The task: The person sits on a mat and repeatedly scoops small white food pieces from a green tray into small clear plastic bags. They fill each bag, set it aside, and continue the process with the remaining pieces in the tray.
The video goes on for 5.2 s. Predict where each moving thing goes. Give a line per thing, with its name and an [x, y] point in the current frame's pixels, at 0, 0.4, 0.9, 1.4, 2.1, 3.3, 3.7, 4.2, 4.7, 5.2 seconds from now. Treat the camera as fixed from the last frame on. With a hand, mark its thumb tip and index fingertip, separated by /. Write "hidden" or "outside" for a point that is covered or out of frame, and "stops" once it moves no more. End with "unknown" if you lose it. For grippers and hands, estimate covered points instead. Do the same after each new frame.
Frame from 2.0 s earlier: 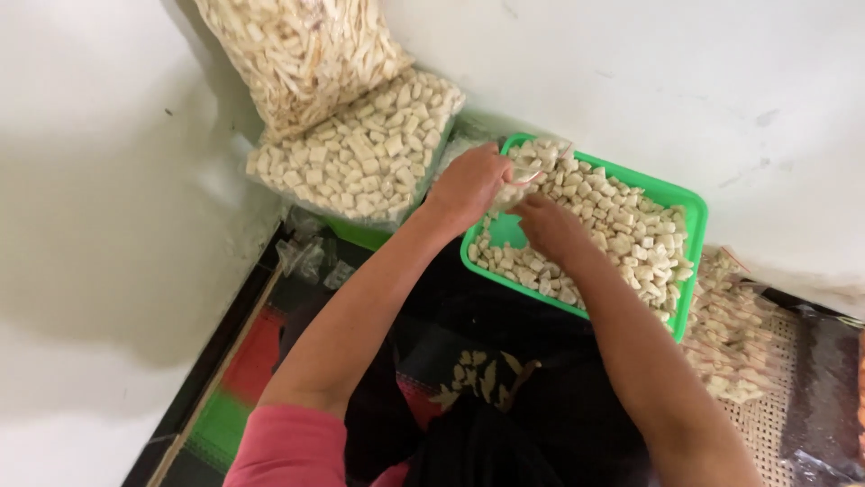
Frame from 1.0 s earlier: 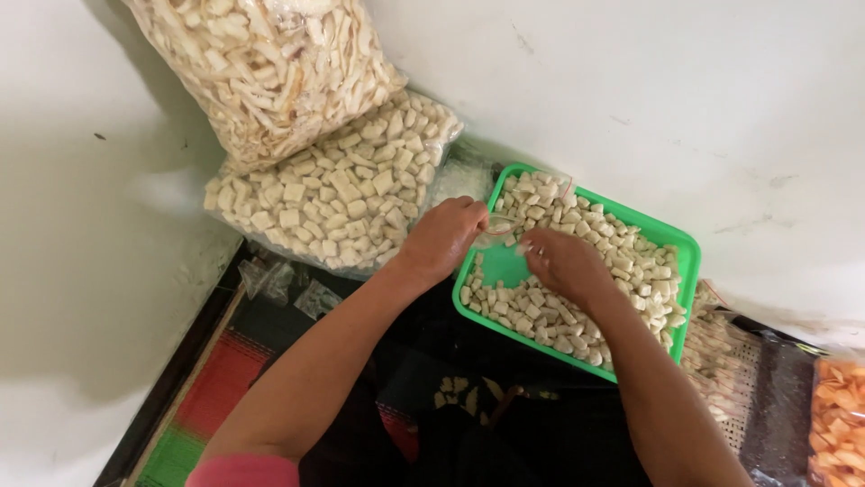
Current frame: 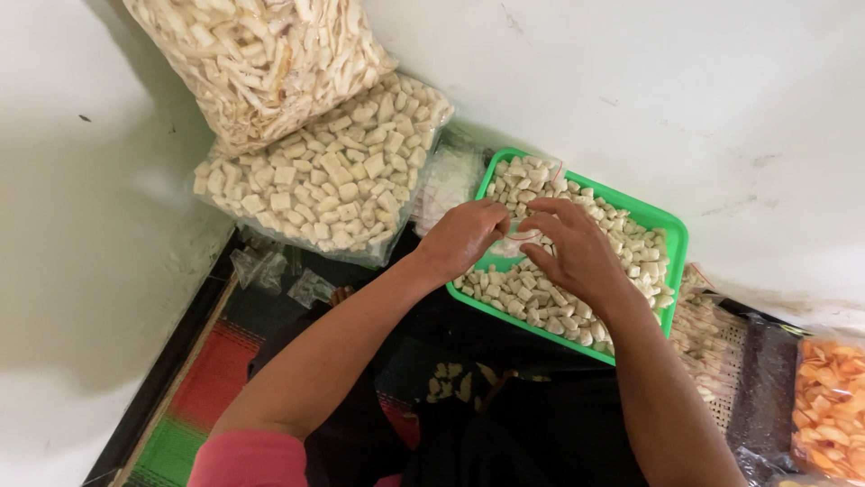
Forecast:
small clear zip bag of white food pieces: [515, 241] [509, 223] [492, 227] [496, 218] [502, 226] [499, 218] [495, 217] [495, 217] [503, 233] [504, 235]
left hand: [506, 239]/[500, 233] [497, 229]/[491, 228] [486, 212]/[478, 216] [484, 211]/[475, 214] [486, 225]/[482, 224] [486, 219]/[480, 218] [484, 220]/[477, 219] [480, 223]/[474, 221] [488, 233]/[488, 230] [491, 235]/[491, 232]
right hand: [523, 246]/[519, 228] [532, 216]/[525, 202] [492, 259]/[494, 262] [502, 260]/[493, 245] [533, 224]/[535, 210] [525, 234]/[519, 229] [482, 268]/[478, 256] [480, 267]/[483, 253] [520, 221]/[519, 207] [518, 223]/[506, 214]

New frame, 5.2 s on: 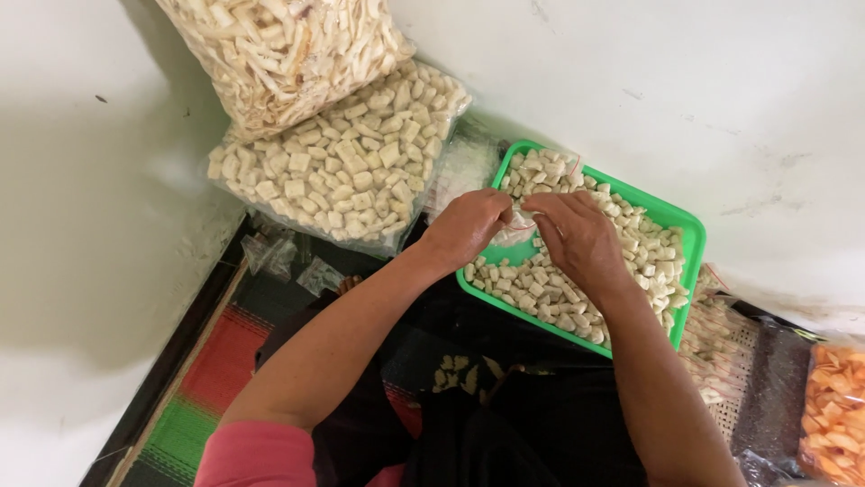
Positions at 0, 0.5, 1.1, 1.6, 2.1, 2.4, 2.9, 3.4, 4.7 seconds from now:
small clear zip bag of white food pieces: [516, 227] [509, 235] [511, 215] [507, 207] [507, 203] [514, 215] [519, 222] [510, 208] [508, 209]
left hand: [503, 227]/[503, 224] [511, 229]/[505, 226] [499, 221]/[494, 218] [495, 208]/[488, 209] [494, 212]/[488, 209] [496, 219]/[495, 216] [501, 224]/[504, 221] [498, 211]/[493, 210] [494, 211]/[490, 211]
right hand: [532, 215]/[520, 206] [521, 236]/[511, 221] [505, 261]/[505, 252] [487, 256]/[486, 241] [511, 250]/[514, 238] [546, 204]/[542, 194] [538, 207]/[535, 201] [529, 241]/[528, 225] [517, 253]/[518, 237]

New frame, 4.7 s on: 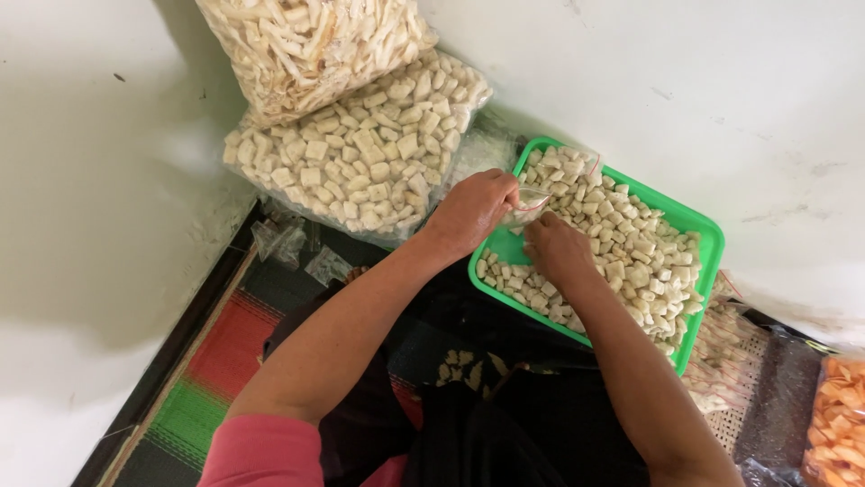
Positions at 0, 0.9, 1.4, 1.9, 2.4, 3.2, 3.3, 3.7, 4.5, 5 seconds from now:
small clear zip bag of white food pieces: [526, 207] [533, 230] [534, 213] [531, 202] [527, 210] [524, 237] [523, 238] [524, 235] [524, 240] [532, 250]
left hand: [511, 209]/[507, 208] [520, 227]/[522, 225] [519, 216]/[518, 212] [516, 204]/[510, 202] [513, 207]/[509, 205] [518, 227]/[520, 223] [522, 227]/[522, 225] [517, 225]/[522, 224] [521, 224]/[527, 220] [534, 228]/[544, 209]
right hand: [530, 251]/[532, 236] [549, 222]/[545, 213] [587, 198]/[552, 190] [541, 225]/[541, 222] [534, 238]/[532, 225] [538, 226]/[547, 213] [534, 225]/[538, 216] [546, 230]/[538, 228] [538, 238]/[540, 229] [546, 235]/[547, 226]

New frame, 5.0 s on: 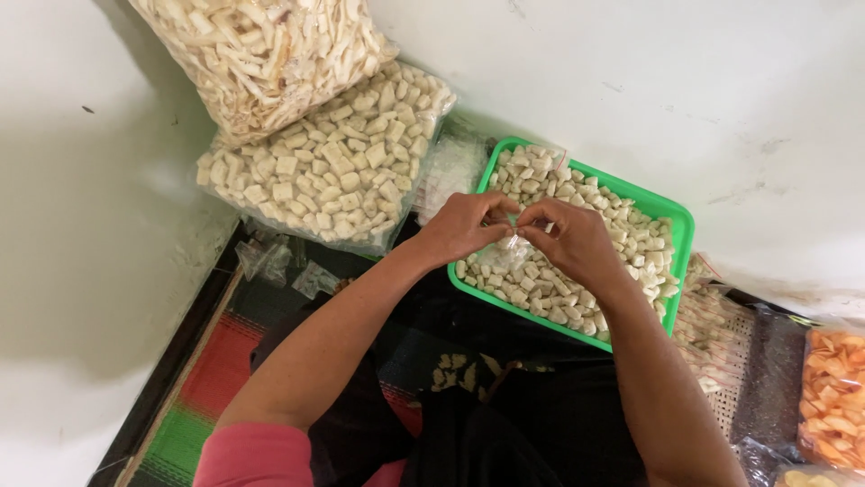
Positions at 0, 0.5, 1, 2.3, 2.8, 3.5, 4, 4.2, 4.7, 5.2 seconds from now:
small clear zip bag of white food pieces: [507, 249] [518, 246] [717, 238] hidden hidden hidden hidden hidden hidden hidden
left hand: [507, 227]/[516, 207] [519, 227]/[524, 221] [525, 212]/[532, 203] [496, 207]/[503, 199] [502, 165]/[505, 138] [465, 133]/[480, 105] [448, 135]/[469, 106] [454, 142]/[479, 116] [477, 141]/[503, 119] [465, 142]/[488, 119]
right hand: [519, 233]/[518, 224] [532, 228]/[532, 223] [762, 235]/[764, 233] [712, 282]/[711, 275] [767, 221]/[748, 215] [435, 208]/[449, 200] [439, 205]/[449, 200] [443, 206]/[454, 202] [459, 195]/[468, 196] [455, 181]/[463, 180]

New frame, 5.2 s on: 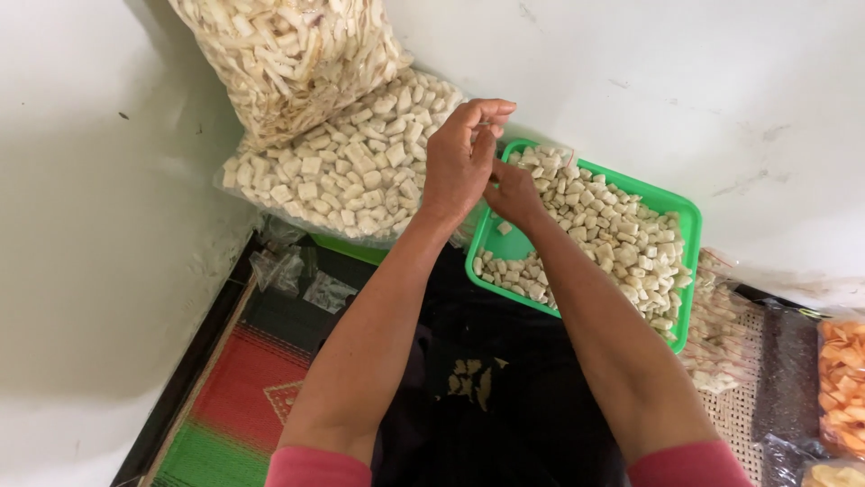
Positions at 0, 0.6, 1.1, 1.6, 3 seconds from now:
small empty clear zip bag: hidden [505, 198] [527, 205] [541, 221] [546, 225]
left hand: [489, 128]/[511, 104] [497, 193]/[505, 164] [520, 199]/[523, 196] [547, 219]/[539, 196] [544, 218]/[561, 200]
right hand: [470, 178]/[476, 177] [511, 188]/[505, 194] [574, 165]/[561, 166] [569, 212]/[567, 199] [557, 237]/[560, 226]

